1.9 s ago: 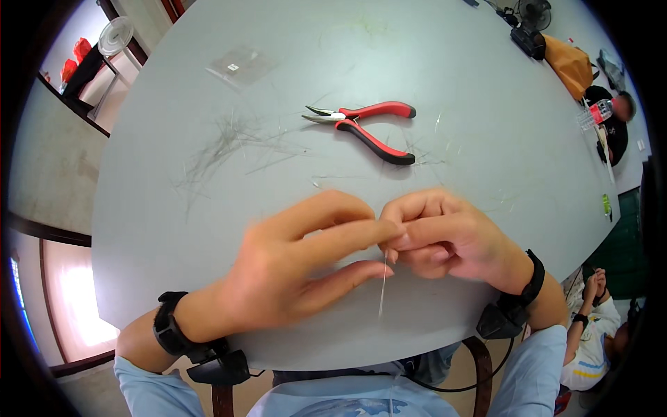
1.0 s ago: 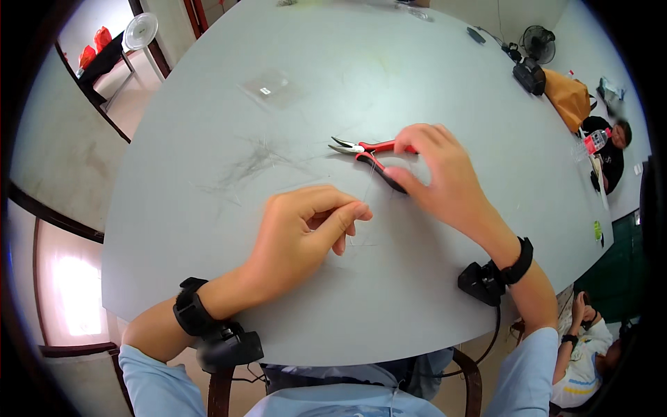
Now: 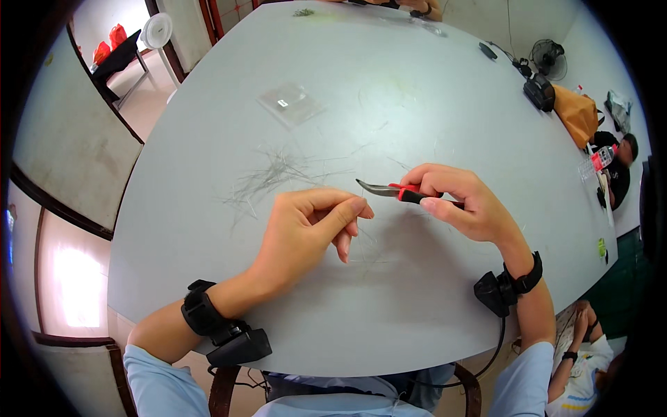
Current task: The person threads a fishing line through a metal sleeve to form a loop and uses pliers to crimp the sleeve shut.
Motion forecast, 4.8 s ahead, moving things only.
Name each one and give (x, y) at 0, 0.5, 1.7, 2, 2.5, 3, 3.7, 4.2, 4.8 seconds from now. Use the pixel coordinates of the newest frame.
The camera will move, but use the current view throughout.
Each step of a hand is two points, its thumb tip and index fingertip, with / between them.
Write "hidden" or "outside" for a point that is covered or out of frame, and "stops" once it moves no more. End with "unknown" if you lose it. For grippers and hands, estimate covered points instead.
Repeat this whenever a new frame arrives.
red and black bent-nose pliers: (407, 193) (408, 189) (357, 144) (392, 168) (392, 174) stops
thin clear fishing line: (368, 200) (367, 204) (382, 237) (379, 232) (379, 235) (384, 232) (425, 206) (422, 165) (397, 236)
left hand: (357, 203)/(365, 218) (360, 210)/(362, 230) (374, 243)/(373, 256) (370, 236)/(371, 251) (372, 238)/(373, 255) (376, 241)/(375, 261) (401, 284)/(396, 282) (391, 265)/(390, 266) (383, 247)/(384, 238)
right hand: (425, 204)/(435, 207) (422, 194)/(427, 205) (361, 156)/(380, 161) (397, 185)/(411, 178) (393, 238)/(380, 210) (403, 233)/(397, 232) (444, 154)/(446, 160) (443, 88)/(439, 92) (411, 232)/(406, 230)

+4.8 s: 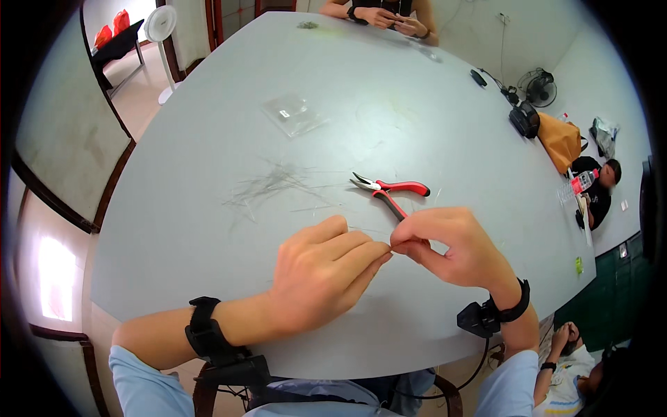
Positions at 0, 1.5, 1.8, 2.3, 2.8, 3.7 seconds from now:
thin clear fishing line: (391, 248) hidden hidden (481, 211) (461, 217) (481, 196)
left hand: (377, 257)/(380, 249) (371, 277)/(367, 267) (369, 279)/(366, 271) (364, 280)/(361, 273) (365, 280)/(365, 272) (366, 279)/(366, 269)
right hand: (403, 245)/(400, 243) (468, 213)/(472, 207) (474, 220)/(477, 219) (486, 211)/(486, 211) (465, 218)/(466, 216) (485, 198)/(484, 196)

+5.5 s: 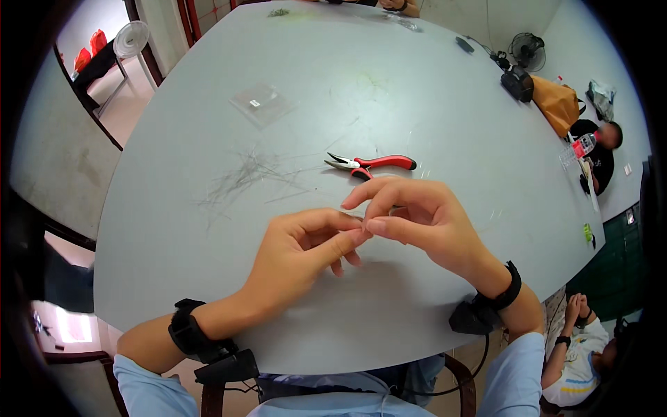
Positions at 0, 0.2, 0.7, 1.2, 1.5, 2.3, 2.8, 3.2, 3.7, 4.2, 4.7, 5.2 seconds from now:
thin clear fishing line: (366, 226) (367, 238) (376, 232) (396, 208) (395, 212) (352, 213) (349, 231) (353, 238) (384, 226) (360, 223) (352, 239) (356, 229)
left hand: (358, 230)/(363, 231) (369, 234)/(373, 240) (376, 250)/(389, 252) (368, 250)/(376, 259) (368, 247)/(375, 256) (335, 197)/(353, 205) (335, 199)/(352, 207) (333, 195)/(352, 201) (372, 253)/(378, 252) (349, 215)/(358, 219) (350, 217)/(359, 225) (344, 208)/(356, 211)
right hand: (374, 227)/(370, 227) (376, 234)/(376, 238) (383, 219)/(378, 222) (421, 164)/(405, 170) (431, 153)/(412, 156) (385, 217)/(370, 195) (366, 248)/(358, 242) (372, 248)/(364, 250) (395, 207)/(371, 207) (369, 226)/(357, 231) (357, 246)/(352, 258) (366, 237)/(354, 246)

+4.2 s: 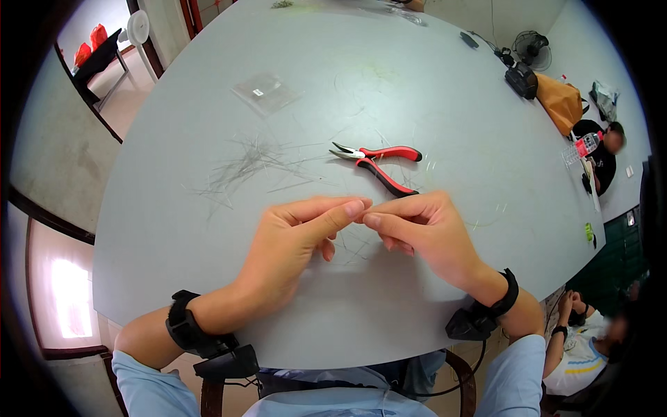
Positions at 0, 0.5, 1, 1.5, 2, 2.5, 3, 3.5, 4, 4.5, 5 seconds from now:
thin clear fishing line: (365, 214) (357, 229) (361, 219) (374, 221) (377, 220) (374, 224) (375, 225) (376, 225) (378, 221) (386, 214) (378, 228)
left hand: (354, 204)/(362, 209) (355, 207)/(363, 215) (349, 197)/(361, 202) (364, 228)/(371, 235) (363, 232)/(373, 236) (369, 232)/(378, 230) (368, 233)/(379, 237) (368, 231)/(378, 237) (369, 224)/(381, 234) (357, 218)/(378, 232) (373, 228)/(388, 232)
right hand: (374, 217)/(361, 221) (361, 236)/(357, 250) (371, 227)/(359, 237) (383, 210)/(362, 216) (385, 208)/(363, 215) (381, 213)/(359, 222) unknown

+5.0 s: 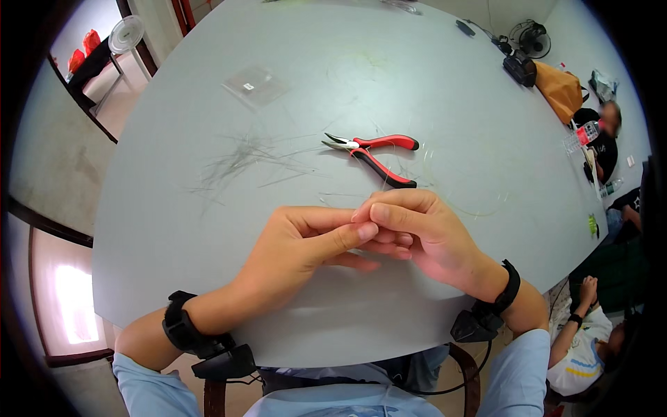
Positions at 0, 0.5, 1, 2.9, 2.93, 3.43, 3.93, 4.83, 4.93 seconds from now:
thin clear fishing line: (372, 220) (370, 222) (375, 228) (397, 181) (399, 183) (390, 176) (393, 266) (376, 250) (376, 246)
left hand: (366, 221)/(383, 225) (358, 226)/(376, 233) (361, 237)/(375, 248) (383, 298)/(391, 296) (386, 303)/(392, 302) (390, 342)/(399, 333) (382, 290)/(384, 268) (348, 269)/(366, 257) (346, 259)/(360, 245)
right hand: (379, 202)/(358, 218) (378, 211)/(351, 219) (387, 206)/(361, 221) (397, 94)/(379, 109) (398, 96)/(380, 111) (394, 145)/(388, 167) (391, 275)/(398, 287) (384, 255)/(388, 276) (386, 248)/(394, 269)

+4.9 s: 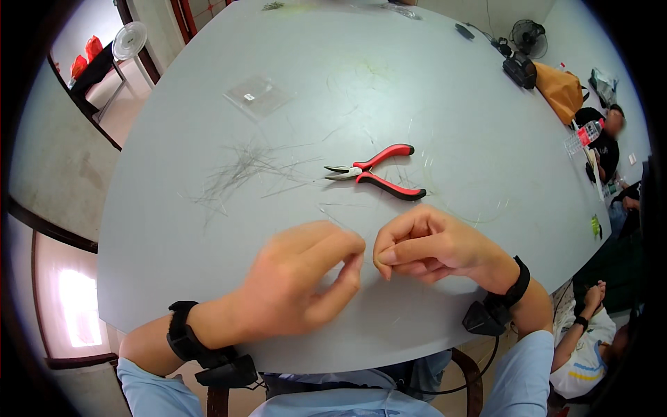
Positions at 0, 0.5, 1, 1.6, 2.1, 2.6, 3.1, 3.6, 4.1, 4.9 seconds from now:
thin clear fishing line: (375, 255) (377, 250) (371, 254) (368, 248) (368, 245) (383, 229) (380, 227) (381, 222) (378, 222) (377, 228)
left hand: (346, 269)/(359, 255) (352, 269)/(371, 253) (344, 262)/(366, 254) (346, 255)/(361, 247) (344, 249)/(355, 243) (349, 262)/(354, 253) (359, 256)/(359, 247) (355, 223)/(358, 220) (354, 222)/(360, 221) (358, 226)/(363, 227)
right hand: (385, 257)/(393, 278) (384, 251)/(392, 273) (379, 257)/(385, 276) (375, 253)/(376, 267) (376, 245)/(375, 259) (389, 229)/(385, 240) (390, 227)/(384, 237) (392, 222)/(387, 235) (392, 226)/(387, 232) (394, 228)/(388, 233)

